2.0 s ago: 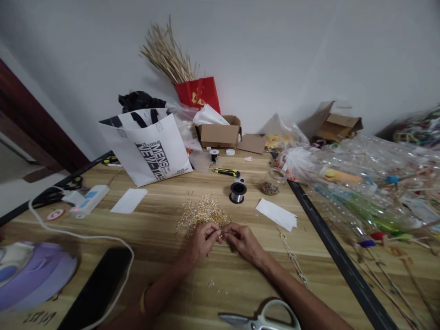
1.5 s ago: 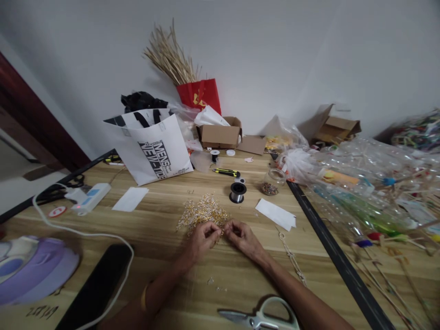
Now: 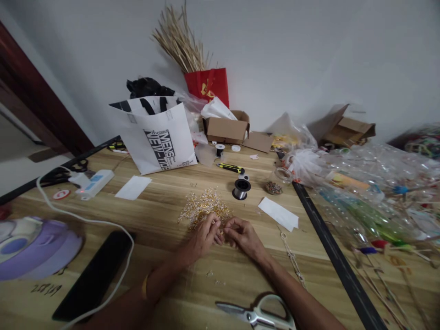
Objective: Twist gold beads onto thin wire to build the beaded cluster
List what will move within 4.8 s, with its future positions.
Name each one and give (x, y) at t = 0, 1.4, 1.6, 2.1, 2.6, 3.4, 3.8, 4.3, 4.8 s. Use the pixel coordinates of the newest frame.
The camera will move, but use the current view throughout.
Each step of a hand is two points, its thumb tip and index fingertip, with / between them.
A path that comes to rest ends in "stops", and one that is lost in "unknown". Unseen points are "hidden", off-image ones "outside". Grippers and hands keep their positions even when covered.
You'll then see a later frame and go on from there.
left hand: (222, 222)/(220, 228) (223, 229)/(223, 237) (220, 230)/(223, 233) (224, 235)/(224, 239) (220, 231)/(222, 235) (223, 227)/(219, 227) (225, 232)/(222, 228) (225, 231)/(224, 230) (225, 229)/(222, 226)
right hand: (224, 229)/(227, 232) (232, 237)/(233, 240) (233, 238)/(235, 242) (235, 235)/(236, 238) (236, 235)/(236, 237) (235, 234)/(235, 237) (234, 234)/(234, 237) (231, 234)/(232, 238) (231, 234)/(232, 237)

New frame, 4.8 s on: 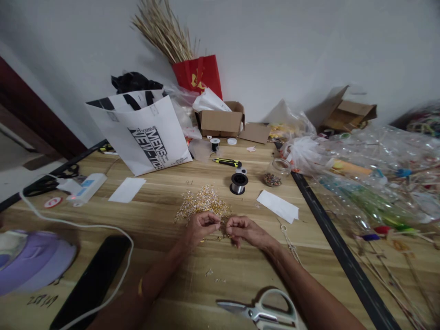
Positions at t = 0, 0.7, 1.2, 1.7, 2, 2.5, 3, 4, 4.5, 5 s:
right hand: (228, 232)/(229, 235) (226, 230)/(229, 236) (226, 230)/(229, 235) (225, 230)/(228, 234) (225, 230)/(228, 234) (225, 229)/(228, 234) (224, 223)/(226, 230) (224, 227)/(227, 233) stops

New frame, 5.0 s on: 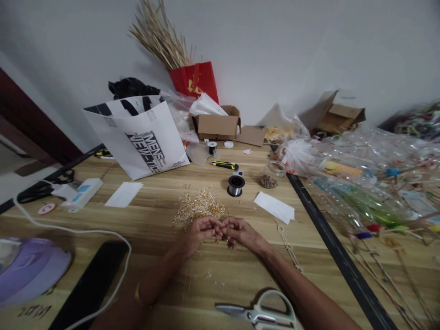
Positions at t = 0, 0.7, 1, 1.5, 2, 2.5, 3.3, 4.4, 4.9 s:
right hand: (221, 231)/(221, 232) (221, 230)/(224, 234) (222, 230)/(225, 233) (222, 229)/(224, 233) (222, 229)/(223, 233) (222, 228)/(224, 234) (222, 228)/(225, 234) (225, 245)/(222, 247) (225, 246)/(222, 251)

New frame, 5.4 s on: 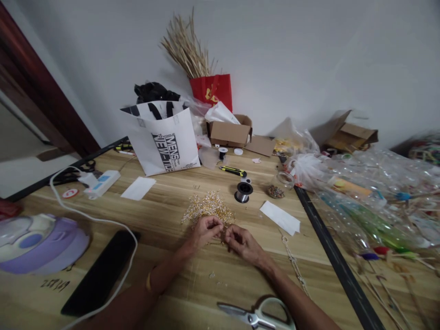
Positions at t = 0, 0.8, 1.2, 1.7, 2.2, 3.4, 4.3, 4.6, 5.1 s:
left hand: (226, 228)/(222, 228) (223, 228)/(222, 228) (223, 229)/(223, 230) (224, 230)/(225, 232) (226, 231)/(227, 233) (227, 232)/(226, 226) (225, 232)/(227, 223) (225, 231)/(226, 220) (226, 230)/(225, 233)
right hand: (225, 238)/(228, 242) (230, 233)/(231, 238) stops

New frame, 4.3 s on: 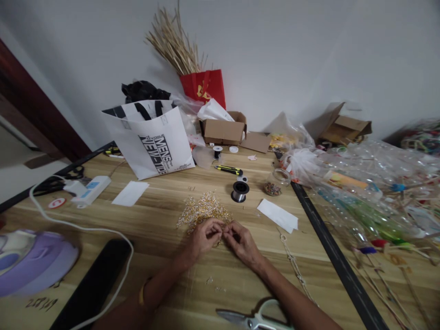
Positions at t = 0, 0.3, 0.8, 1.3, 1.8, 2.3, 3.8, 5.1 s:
left hand: (221, 235)/(224, 226) (222, 234)/(222, 222) (222, 233)/(222, 236) (224, 232)/(223, 236) (222, 230)/(220, 232) (220, 230)/(220, 232) (221, 233)/(223, 233) (219, 230)/(221, 230)

